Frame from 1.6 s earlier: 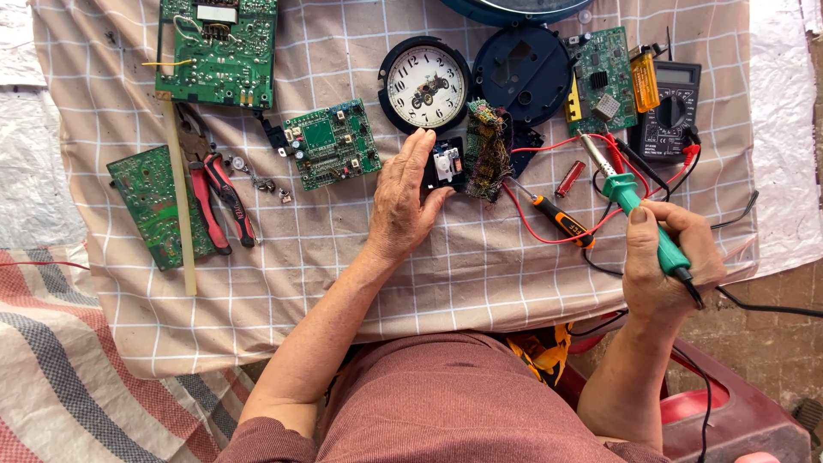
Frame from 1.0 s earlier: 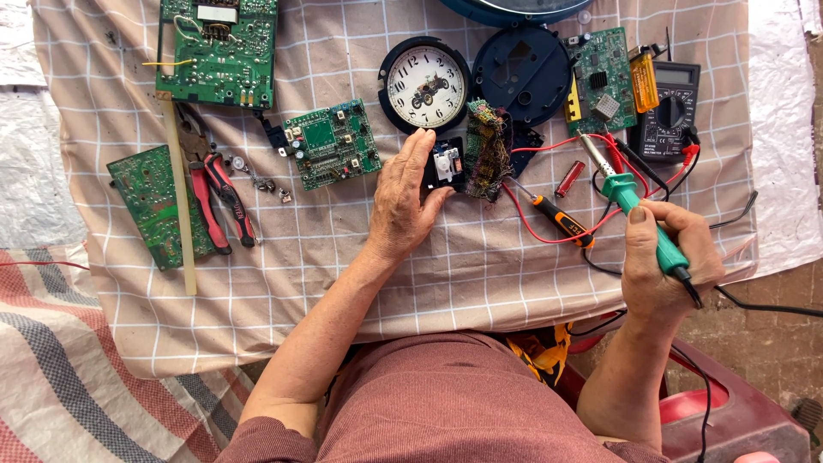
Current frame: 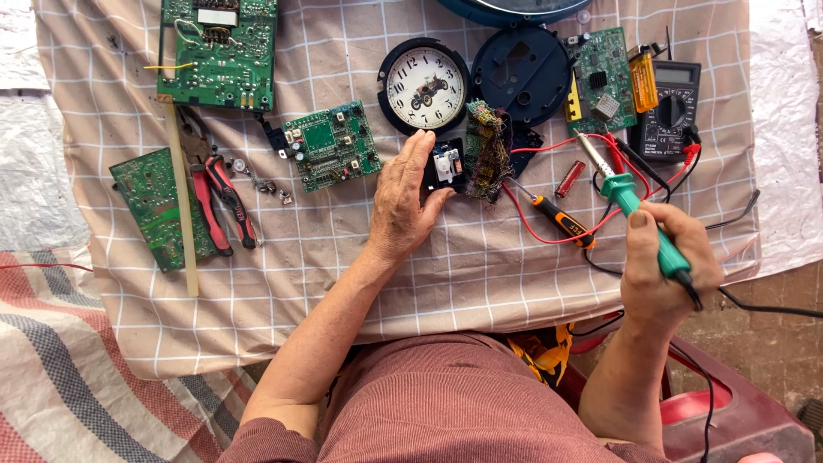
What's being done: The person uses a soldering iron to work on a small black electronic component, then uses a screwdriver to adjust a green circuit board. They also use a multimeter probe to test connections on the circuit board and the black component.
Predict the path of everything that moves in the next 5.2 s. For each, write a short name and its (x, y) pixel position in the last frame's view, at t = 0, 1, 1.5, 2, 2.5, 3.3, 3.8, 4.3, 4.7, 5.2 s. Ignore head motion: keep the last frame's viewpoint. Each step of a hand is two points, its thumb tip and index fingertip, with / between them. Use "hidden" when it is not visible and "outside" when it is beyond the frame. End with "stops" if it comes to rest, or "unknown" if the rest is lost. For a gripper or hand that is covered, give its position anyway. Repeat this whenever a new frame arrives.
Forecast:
green-handled soldering iron: (633, 208) (545, 216) (542, 214) (726, 174) (739, 133) (749, 139) (708, 119) (718, 127) stops
orange and black screwdriver: (553, 213) (553, 213) (553, 213) (553, 213) (553, 213) (553, 213) (553, 213) (553, 213) (553, 213) (570, 224)
left hand: (449, 190)/(430, 137) (455, 188)/(440, 138) (454, 189)/(439, 138) (454, 187)/(438, 137) (462, 193)/(443, 138) (460, 188)/(442, 137) (459, 191)/(441, 139) (457, 186)/(434, 142) (483, 200)/(484, 173) (558, 216)/(579, 204)
right hand: (645, 212)/(647, 208) (561, 224)/(565, 221) (557, 222)/(563, 219) (792, 210)/(750, 191) (786, 156)/(742, 157) (795, 142)/(821, 128) (711, 138)/(727, 124) (696, 205)/(690, 197) (631, 235)/(636, 229) (638, 230)/(637, 222)

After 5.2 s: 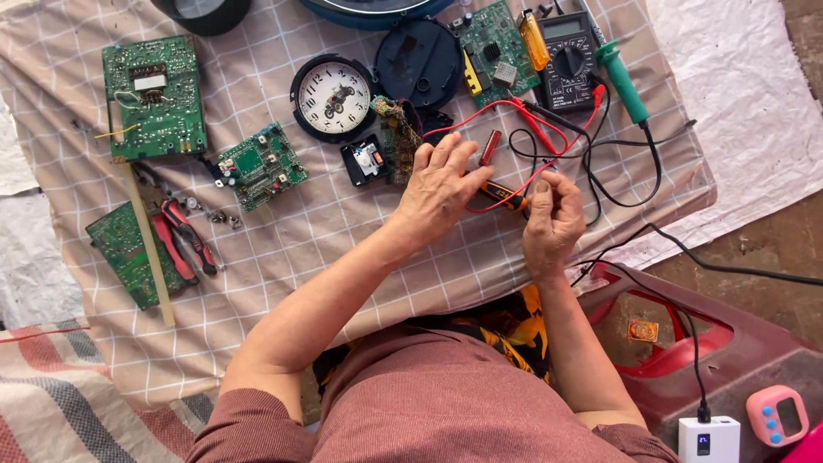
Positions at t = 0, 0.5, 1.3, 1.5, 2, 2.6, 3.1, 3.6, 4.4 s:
orange and black screwdriver: (496, 193) (459, 137) (522, 214) (541, 217) (535, 222) (555, 252) (599, 304) (582, 242) (421, 184)
dark frayed knitted cloth: (400, 136) (368, 111) (359, 134) (359, 134) (393, 134) (403, 163) (571, 189) (583, 199) (583, 199)
left hand: (475, 187)/(488, 171) (459, 148)/(455, 126) (438, 168)/(432, 138) (376, 108)/(324, 77) (362, 112)/(364, 79) (358, 132)/(362, 109) (563, 170)/(566, 135) (495, 280)/(501, 270) (476, 313)/(468, 294)
right hand: (547, 181)/(545, 174) (526, 183)/(524, 180) (532, 229)/(544, 203) (559, 229)/(560, 206) (556, 233)/(558, 213) (583, 256)/(584, 241) (640, 308)/(635, 288) (640, 232)/(604, 224) (452, 195)/(439, 136)

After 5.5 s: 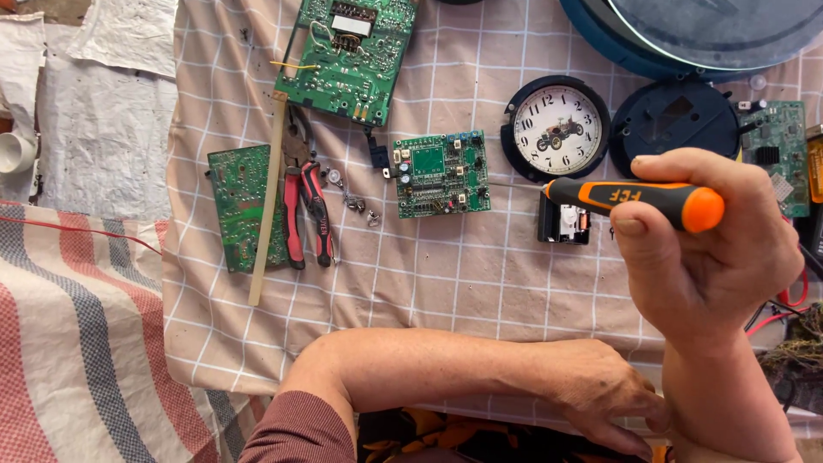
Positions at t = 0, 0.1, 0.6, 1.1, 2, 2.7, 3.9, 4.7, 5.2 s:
orange and black screwdriver: (594, 195) (590, 195) (568, 195) (562, 194) (552, 199) (551, 207) (552, 208) (568, 211) (577, 203)
right hand: (630, 206)/(656, 168) (624, 210)/(650, 166) (588, 209)/(617, 169) (582, 211)/(611, 168) (576, 220)/(606, 174) (574, 234)/(605, 182) (588, 226)/(603, 181) (596, 237)/(625, 187) (604, 224)/(633, 176)

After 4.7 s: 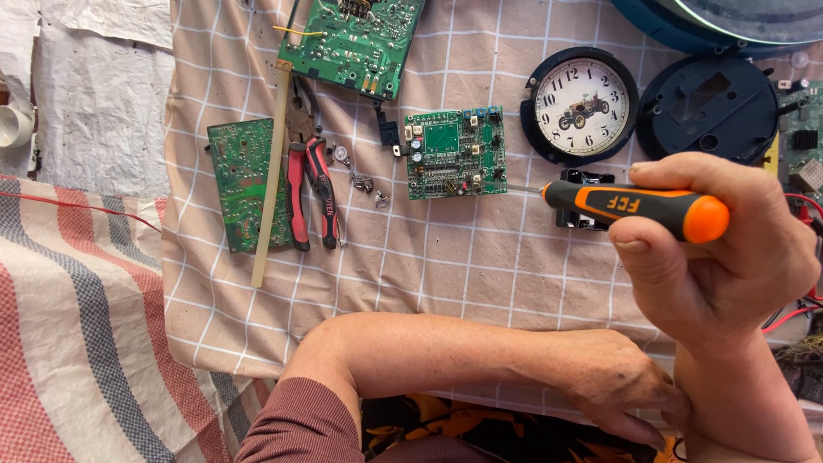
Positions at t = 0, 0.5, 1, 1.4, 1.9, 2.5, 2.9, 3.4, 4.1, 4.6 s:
orange and black screwdriver: (597, 201) (608, 192) (620, 187) (601, 187) (599, 191) (597, 196) (600, 195) (614, 204) outside outside
left hand: (659, 440)/(680, 422) (659, 441)/(683, 424) (662, 441)/(680, 421) (662, 441)/(679, 421) (658, 439)/(682, 422) (657, 440)/(673, 420) (658, 440)/(674, 421) (655, 439)/(676, 424) (674, 449)/(679, 427) (670, 449)/(677, 431)
right hand: (629, 230)/(662, 174) (639, 216)/(672, 163) (656, 208)/(687, 159) (629, 213)/(666, 158) (626, 216)/(662, 162) (618, 219)/(655, 171) (621, 224)/(664, 167) (590, 236)/(636, 178) outside outside

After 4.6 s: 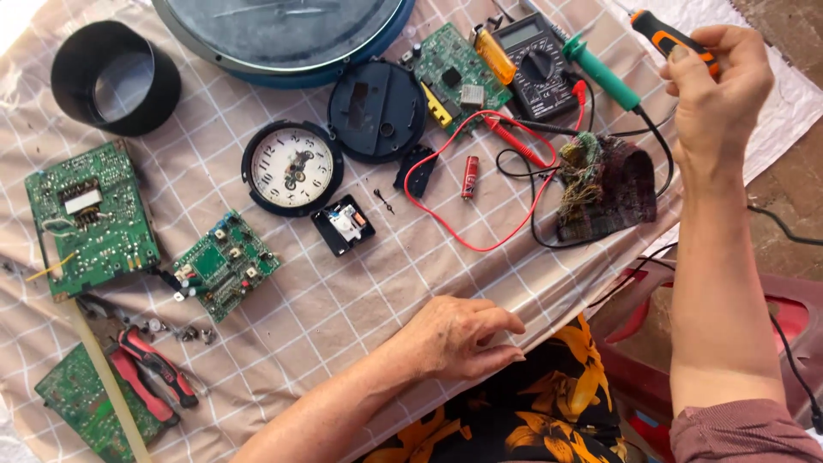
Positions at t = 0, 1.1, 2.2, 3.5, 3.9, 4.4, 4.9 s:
orange and black screwdriver: (661, 36) (588, 47) (588, 47) (588, 47) (588, 47) hidden hidden
red multimeter probe: (517, 143) (517, 143) (517, 164) (445, 265) (457, 248) (287, 299) (295, 263)
left hand: (519, 353)/(519, 334) (521, 358)/(520, 337) (519, 335)/(527, 296) (436, 242)/(455, 249) (456, 270)/(480, 274) (515, 369)/(518, 337) (511, 370)/(507, 352)
right hand: (679, 52)/(696, 37) (641, 28)/(642, 14) (537, 185)/(529, 175) (448, 300)/(430, 292) (465, 276)/(458, 253) (318, 315)/(315, 276) (314, 266)/(310, 248)

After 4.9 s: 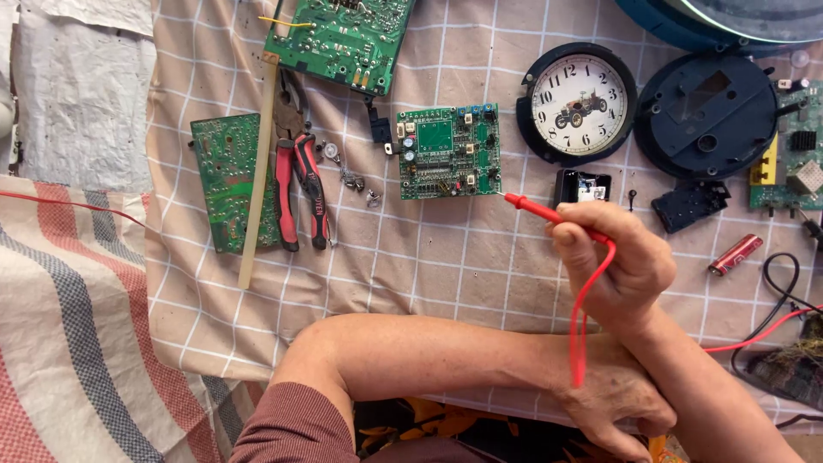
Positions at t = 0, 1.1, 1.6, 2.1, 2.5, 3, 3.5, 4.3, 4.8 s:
red multimeter probe: (550, 215) (528, 216) (531, 218) (532, 219) (534, 221) (533, 221) (536, 220) (649, 227) (675, 205)
left hand: (645, 457)/(637, 432) (645, 452)/(638, 434) (645, 455)/(640, 435) (644, 457)/(639, 437) (644, 454)/(640, 434) (645, 455)/(640, 434) (645, 456)/(641, 436) (651, 461)/(644, 438) outside/(652, 441)
right hand: (565, 232)/(572, 211) (538, 233)/(542, 212) (541, 236)/(544, 216) (544, 237)/(542, 218) (547, 237)/(547, 219) (545, 236)/(546, 219) (548, 236)/(549, 217) (719, 204)/(693, 222) (737, 155)/(698, 189)

